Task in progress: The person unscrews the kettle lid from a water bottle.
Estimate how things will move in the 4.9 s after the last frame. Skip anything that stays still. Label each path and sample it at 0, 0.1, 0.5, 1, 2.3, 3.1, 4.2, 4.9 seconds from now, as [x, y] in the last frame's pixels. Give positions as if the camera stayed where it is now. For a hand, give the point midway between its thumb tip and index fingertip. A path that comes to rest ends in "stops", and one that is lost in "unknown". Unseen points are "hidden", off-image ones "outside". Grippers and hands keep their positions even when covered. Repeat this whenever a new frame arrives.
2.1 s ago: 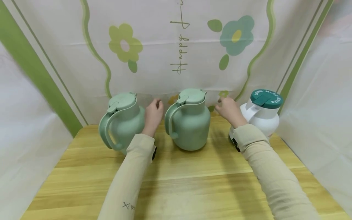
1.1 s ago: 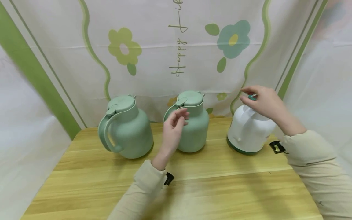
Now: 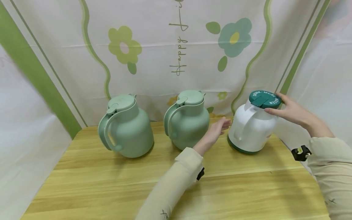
teal kettle lid: [265, 100] [265, 100] [265, 99] [265, 99] [264, 100] [262, 99] [258, 100] [253, 102]
left hand: [229, 119] [230, 119] [233, 118] [235, 120] [234, 117] [229, 113] [225, 116] [220, 116]
right hand: [274, 99] [274, 99] [274, 98] [274, 98] [270, 97] [267, 97] [261, 98] [255, 99]

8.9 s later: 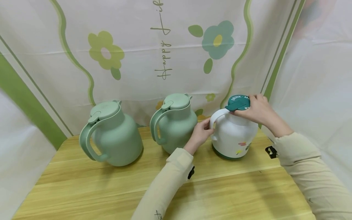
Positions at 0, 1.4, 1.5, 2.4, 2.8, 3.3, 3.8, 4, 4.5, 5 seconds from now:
right hand: [243, 103] [243, 104] [242, 105] [238, 103] [235, 103] [236, 102] [238, 100] stops

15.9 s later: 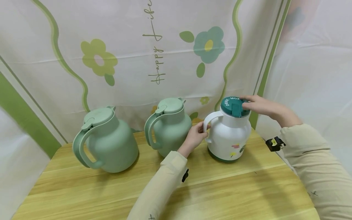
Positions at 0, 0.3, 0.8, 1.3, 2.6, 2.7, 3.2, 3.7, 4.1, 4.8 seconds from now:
teal kettle lid: [235, 106] [235, 105] [234, 106] [236, 101] [253, 108] [255, 110] [257, 112] [257, 115] [261, 117] [262, 120]
right hand: [242, 102] [234, 100] [232, 102] [235, 97] [256, 99] [258, 101] [257, 101] [260, 105] [267, 111] [269, 117]

